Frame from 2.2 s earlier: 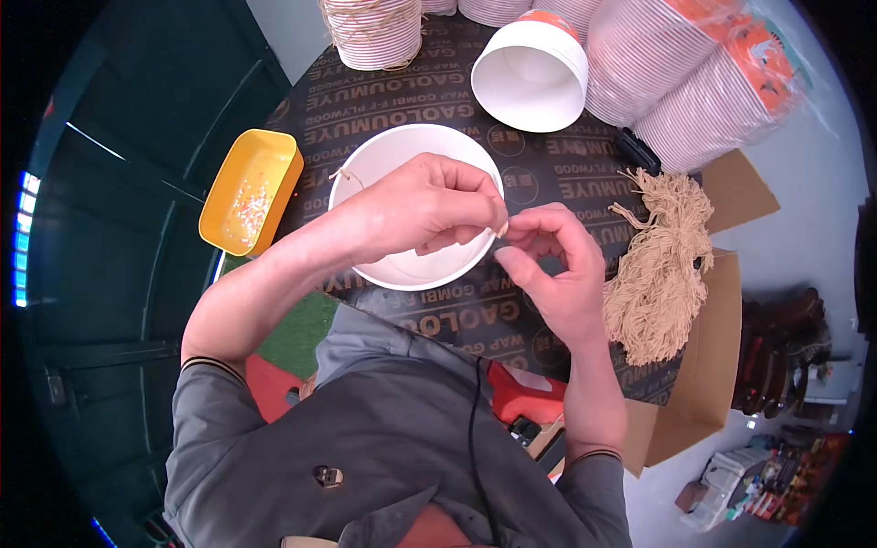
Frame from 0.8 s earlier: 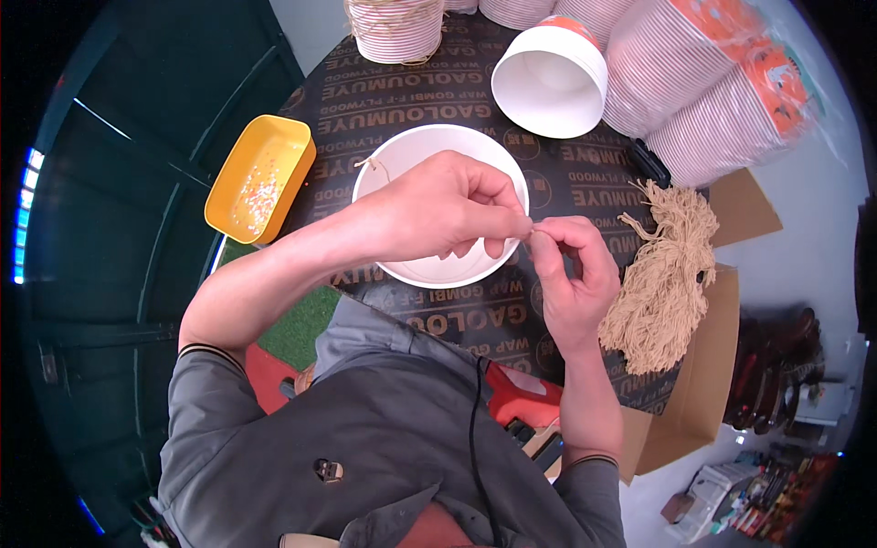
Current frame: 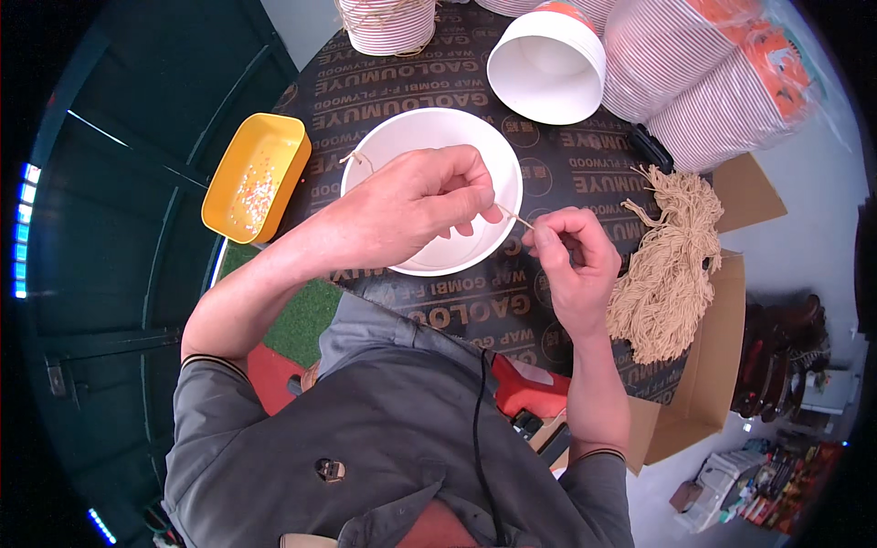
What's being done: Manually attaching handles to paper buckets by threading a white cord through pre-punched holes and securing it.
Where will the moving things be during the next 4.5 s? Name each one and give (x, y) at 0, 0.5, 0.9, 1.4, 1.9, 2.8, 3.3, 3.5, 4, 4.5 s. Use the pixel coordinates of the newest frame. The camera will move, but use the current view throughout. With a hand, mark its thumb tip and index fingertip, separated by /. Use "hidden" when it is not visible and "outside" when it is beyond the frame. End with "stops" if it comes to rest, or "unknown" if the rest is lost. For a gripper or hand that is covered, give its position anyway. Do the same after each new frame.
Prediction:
orange and white paper bucket: (432, 192) (432, 192) (434, 203) (451, 164) (463, 145) (502, 141) (509, 147) stops
thin beige cord: (504, 211) (382, 170) (382, 180) (411, 153) (411, 144) (464, 128) (468, 125) (464, 124) (468, 124) (465, 135)
left hand: (494, 191)/(484, 206) (499, 223)/(494, 235) (503, 254)/(500, 264) (463, 222)/(461, 215) (468, 218)/(465, 213) (475, 212)/(472, 206) (472, 199)/(465, 197) (470, 201)/(464, 193) (463, 203)/(464, 191) (463, 201)/(460, 202)
right hand: (540, 230)/(541, 232) (539, 246)/(546, 242) (516, 249)/(526, 246) (487, 232)/(499, 227) (492, 231)/(500, 222) (499, 208)/(505, 202) (490, 209)/(498, 192) (494, 205)/(499, 197) (490, 202)/(499, 190) (485, 223)/(501, 210)

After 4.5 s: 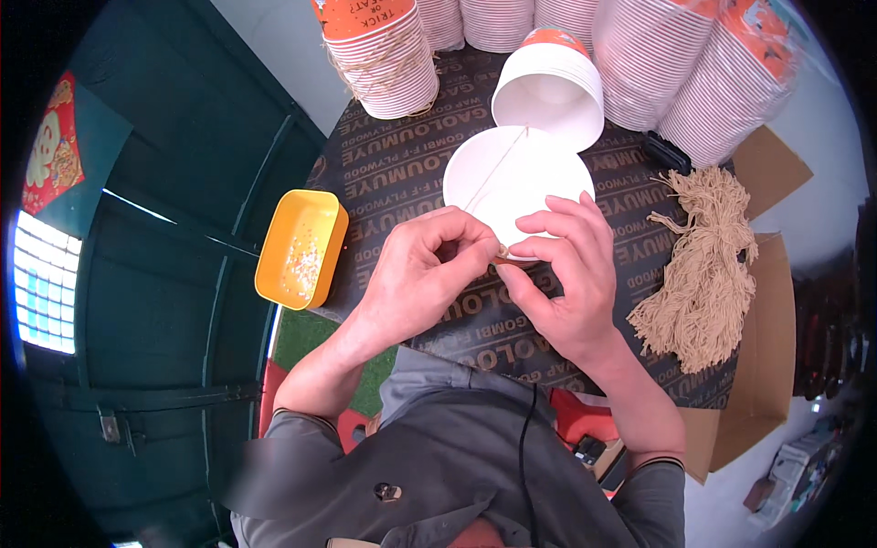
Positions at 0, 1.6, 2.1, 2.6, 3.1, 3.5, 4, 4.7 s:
orange and white paper bucket: (518, 196) (523, 192) (527, 196) (528, 194) (527, 194) (513, 226) (464, 6) outside
thin beige cord: (480, 189) (490, 177) (496, 178) (495, 176) (473, 206) (453, 193) (388, 97) hidden
left hand: (488, 251)/(487, 252) (488, 231)/(482, 226) (493, 229)/(486, 224) (490, 232)/(485, 225) (469, 218)/(458, 212) (436, 202)/(454, 157) (333, 15)/(365, 0) (316, 10)/(327, 9)
right hand: (513, 268)/(523, 254) (522, 257)/(528, 255) (518, 263)/(528, 247) (516, 253)/(522, 249) (535, 263)/(531, 252) (557, 269)/(550, 257) (626, 172)/(603, 150) (550, 225)/(535, 216)

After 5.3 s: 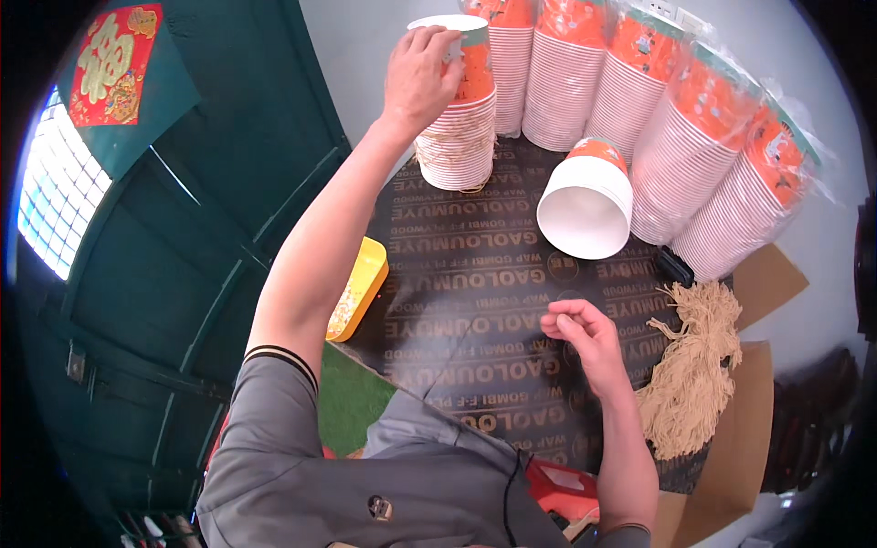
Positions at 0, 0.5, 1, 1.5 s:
left hand: (460, 59)/(458, 32) (528, 158)/(520, 140) (547, 207)/(539, 200) (554, 203)/(543, 195)
right hand: (560, 318)/(551, 309) (596, 288)/(608, 266) (616, 251)/(628, 243) (626, 246)/(635, 229)

